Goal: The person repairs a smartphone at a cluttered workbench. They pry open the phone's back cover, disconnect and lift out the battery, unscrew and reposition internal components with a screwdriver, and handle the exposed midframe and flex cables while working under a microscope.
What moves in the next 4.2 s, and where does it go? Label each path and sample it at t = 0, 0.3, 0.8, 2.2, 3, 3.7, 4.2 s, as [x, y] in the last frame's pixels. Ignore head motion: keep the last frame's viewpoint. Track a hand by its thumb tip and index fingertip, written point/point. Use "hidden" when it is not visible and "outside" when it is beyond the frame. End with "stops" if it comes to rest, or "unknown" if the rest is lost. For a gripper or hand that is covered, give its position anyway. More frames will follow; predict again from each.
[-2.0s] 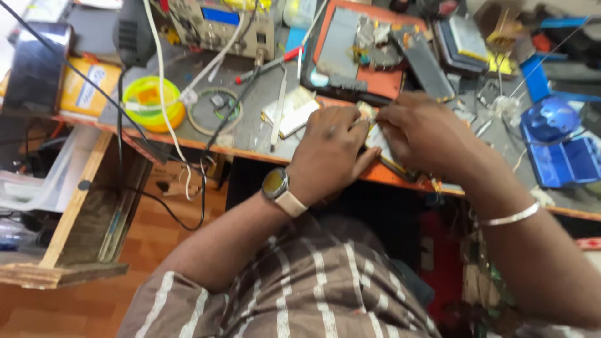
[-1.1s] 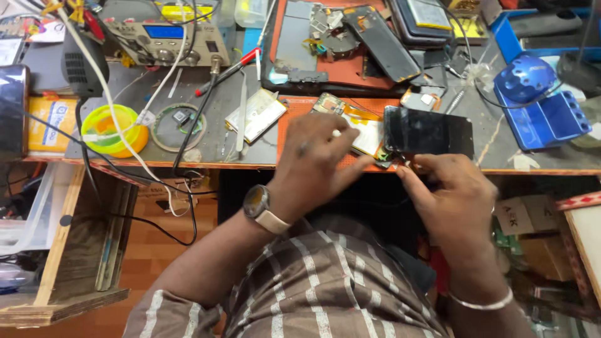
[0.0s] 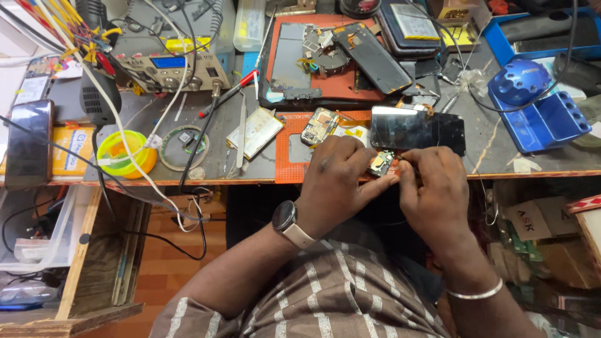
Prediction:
black phone display assembly: [418, 131] [440, 134] [430, 95] [306, 106] [303, 110] [300, 111] [296, 108]
dark USB charging cable: [399, 161] [433, 171] [401, 197] [354, 142] [370, 211] [372, 207] [373, 163]
left hand: [394, 178]/[375, 155] [424, 160]/[422, 111] [408, 131]/[400, 69] [289, 104]/[310, 94] [282, 110]/[308, 96] [289, 118]/[302, 93] [291, 110]/[295, 103]
right hand: [404, 164]/[407, 158] [434, 174]/[441, 170] [401, 210]/[404, 201] [361, 149]/[366, 143] [368, 143]/[358, 144] [374, 137]/[363, 141] [374, 133]/[360, 134]

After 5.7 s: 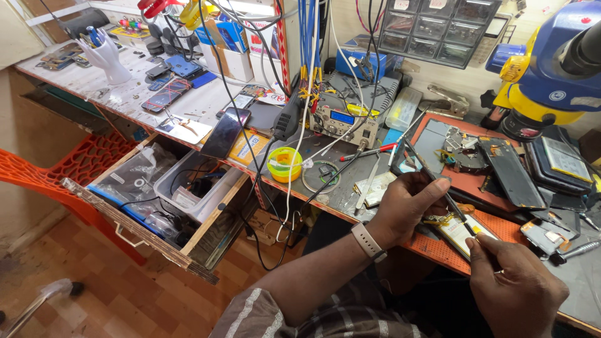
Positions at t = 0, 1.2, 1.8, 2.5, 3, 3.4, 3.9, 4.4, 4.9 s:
black phone display assembly: [436, 182] [439, 191] [441, 191] [442, 190] [442, 192] [442, 192] [442, 192] [444, 190] [457, 184]
dark USB charging cable: [473, 235] [462, 270] [463, 271] [464, 269] [463, 274] [463, 274] [462, 273] [464, 272] [480, 289]
left hand: [441, 183]/[442, 185] [427, 176]/[442, 186] [436, 178]/[447, 188] [437, 178]/[447, 185] [438, 179]/[448, 187] [438, 179]/[448, 186] [437, 179]/[448, 186] [438, 177]/[446, 182] [450, 191]/[433, 171]
right hand: [474, 240]/[485, 240] [448, 283]/[461, 212] [443, 282]/[458, 218] [434, 277]/[463, 217] [429, 282]/[468, 230] [427, 280]/[465, 226] [426, 281]/[466, 225] [427, 291]/[462, 211] [483, 220]/[491, 209]

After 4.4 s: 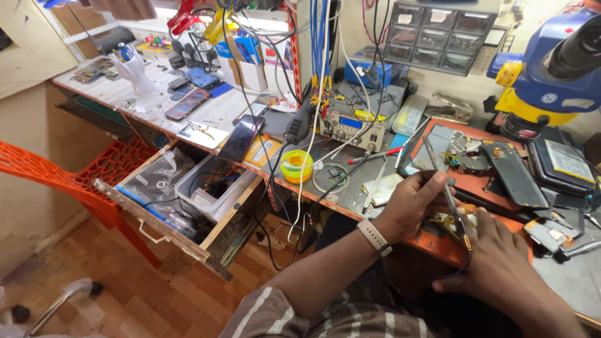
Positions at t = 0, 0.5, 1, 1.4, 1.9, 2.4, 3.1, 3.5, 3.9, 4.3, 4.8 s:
black phone display assembly: [445, 188] [456, 181] [497, 198] [494, 201] [496, 204] [493, 207] [502, 210] [500, 211] [495, 209] stops
dark USB charging cable: [467, 265] [480, 277] [537, 313] [536, 313] [538, 316] [536, 315] [527, 315] stops
open phone body with battery: [453, 226] [453, 226] [453, 226] [453, 226] [475, 234] [475, 236] [470, 243] [469, 241] [473, 237] [475, 237] [479, 236]
left hand: [439, 175]/[448, 180] [450, 188]/[435, 170] [439, 183]/[449, 180] [438, 185]/[444, 178] [462, 244]/[458, 208] [467, 260]/[464, 213] [467, 260]/[458, 216] [466, 259]/[458, 213] [461, 252]/[446, 219] [462, 254]/[441, 226] [463, 249]/[445, 221]
right hand: [432, 284]/[463, 208] [480, 213]/[488, 203] [547, 228]/[537, 218] [543, 231]/[532, 220] [545, 233]/[533, 224] [540, 233]/[532, 224] [543, 236]/[548, 229] [536, 233]/[542, 226] [532, 240]/[538, 226] stops

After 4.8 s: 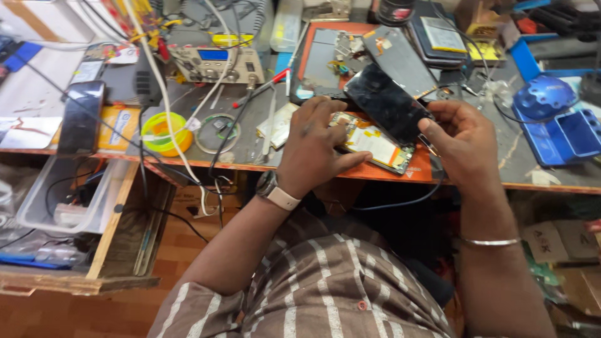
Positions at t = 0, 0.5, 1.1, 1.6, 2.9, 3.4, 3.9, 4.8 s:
black phone display assembly: [387, 103] [390, 103] [386, 104] [388, 102] [388, 104] [387, 106] [388, 103] [357, 100]
dark USB charging cable: [426, 195] [427, 196] [417, 194] [425, 184] [426, 196] [419, 199] [422, 190] [386, 197]
left hand: [366, 157]/[344, 135] [372, 161]/[353, 125] [368, 160]/[347, 125] [366, 164]/[346, 126] [379, 164]/[356, 118] [372, 164]/[352, 120] [369, 165]/[348, 124] [352, 123]/[330, 90]
right hand: [423, 123]/[428, 108] [425, 124]/[430, 108] [421, 122]/[427, 109] [423, 118]/[430, 111] [425, 125]/[430, 109] [420, 127]/[429, 111] [418, 123]/[427, 107] [383, 131]/[390, 112]

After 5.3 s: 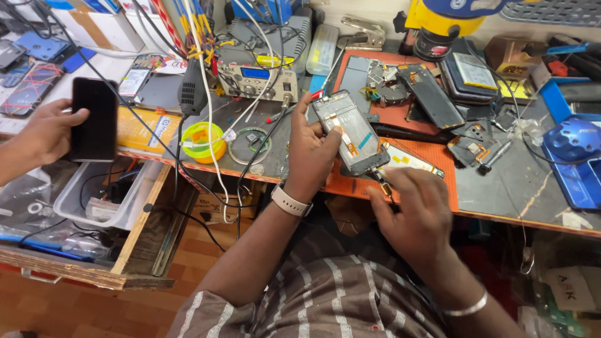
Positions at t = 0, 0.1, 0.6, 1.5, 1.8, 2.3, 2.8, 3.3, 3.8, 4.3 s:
dark USB charging cable: [386, 191] [386, 185] [386, 180] [387, 171] [388, 174] [384, 170] [380, 175] [384, 182] [386, 182] [442, 158]
left hand: [339, 129]/[310, 91] [337, 130]/[311, 93] [343, 131]/[318, 93] [347, 130]/[320, 90] [346, 128]/[319, 89] [348, 130]/[324, 91] [347, 131]/[321, 92] [349, 133]/[327, 94] [344, 126]/[321, 96] [343, 126]/[301, 92]
right hand: [373, 188]/[387, 171] [383, 194]/[401, 182] [388, 189]/[398, 190] [382, 170]/[388, 171] [379, 168]/[387, 171] [380, 174]/[389, 178] [378, 179]/[387, 178] [378, 181]/[389, 184] [379, 179]/[391, 184] [442, 165]/[442, 153]

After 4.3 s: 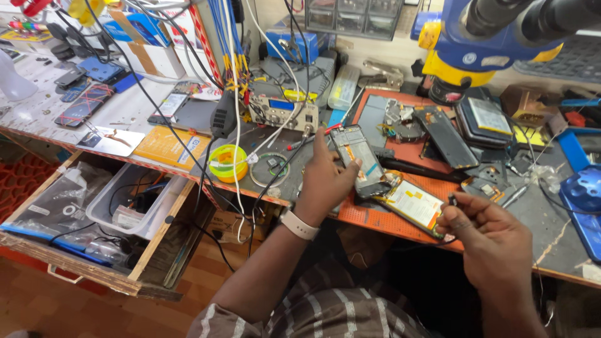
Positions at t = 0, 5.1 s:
black phone display assembly: [360, 161] [381, 173]
dark USB charging cable: [453, 202] [444, 255]
left hand: [357, 163]/[320, 128] [410, 69]/[414, 82]
right hand: [452, 209]/[453, 197] [473, 204]/[473, 194]

